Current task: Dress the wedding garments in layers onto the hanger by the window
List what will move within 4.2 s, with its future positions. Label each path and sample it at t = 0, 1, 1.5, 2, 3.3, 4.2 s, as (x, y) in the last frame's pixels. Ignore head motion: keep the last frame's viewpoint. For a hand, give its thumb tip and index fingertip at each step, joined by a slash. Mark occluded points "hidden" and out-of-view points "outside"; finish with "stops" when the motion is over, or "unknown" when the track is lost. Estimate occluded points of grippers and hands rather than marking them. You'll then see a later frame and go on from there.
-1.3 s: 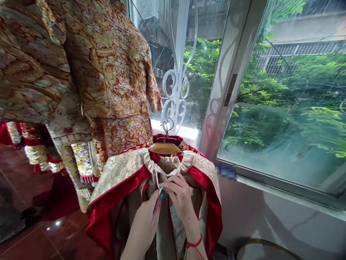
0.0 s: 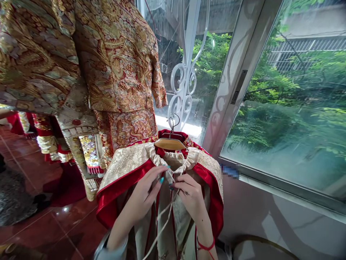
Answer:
cream skirt drawstring: (171, 181) (170, 177) (177, 176) (177, 170) (171, 167) (174, 169)
right hand: (179, 184)/(168, 188) (183, 181)/(178, 185) (197, 176)/(192, 174) (190, 188)/(187, 180) (188, 188)/(186, 178) (182, 172)/(179, 168)

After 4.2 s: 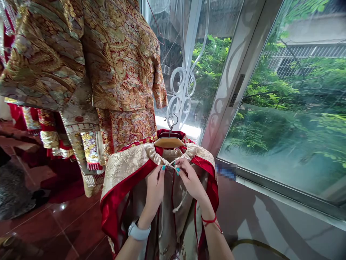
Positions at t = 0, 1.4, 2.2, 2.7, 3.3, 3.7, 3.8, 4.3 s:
cream skirt drawstring: (170, 166) (172, 157) (171, 160) (171, 163) (170, 163) (173, 164) (172, 164) (171, 167)
left hand: (167, 167)/(170, 172) (168, 161)/(177, 156) (156, 164)/(157, 166) (151, 171)/(149, 176) (158, 178)/(156, 181) (153, 177)/(153, 180) (153, 178)/(154, 180) (143, 190)/(149, 172)
right hand: (178, 169)/(175, 165) (171, 160)/(169, 162) (185, 160)/(182, 162) (184, 158)/(189, 165) (193, 152)/(193, 161) (196, 164)/(198, 173) (198, 164)/(199, 174) (209, 166)/(205, 159)

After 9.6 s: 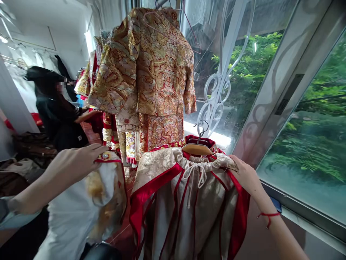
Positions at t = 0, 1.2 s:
gold sequined jacket with red trim: (89, 202) (137, 183)
left hand: (97, 157)/(105, 148) (167, 178)/(172, 164)
right hand: (229, 166)/(226, 157) (223, 173)/(216, 165)

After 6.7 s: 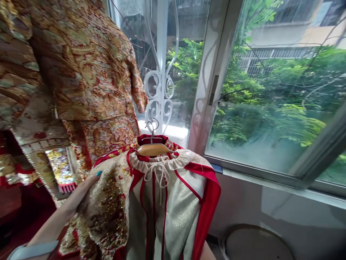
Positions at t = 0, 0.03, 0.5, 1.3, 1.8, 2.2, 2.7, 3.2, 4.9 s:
gold sequined jacket with red trim: hidden hidden (130, 188) (133, 175) (140, 173) (140, 171) (143, 172) (148, 172) (147, 178)

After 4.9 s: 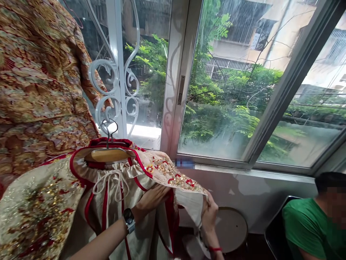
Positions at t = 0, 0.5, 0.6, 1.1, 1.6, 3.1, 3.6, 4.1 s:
gold sequined jacket with red trim: (105, 195) (109, 197) (111, 196) (111, 194) (106, 198) (97, 206) (90, 217) (91, 219)
right hand: (204, 196)/(201, 191) (193, 228)/(192, 212) (168, 237)/(168, 221) (143, 238)/(139, 228) (160, 159)/(158, 154) (135, 171)/(138, 161) (141, 161)/(143, 156) (127, 202)/(136, 193)

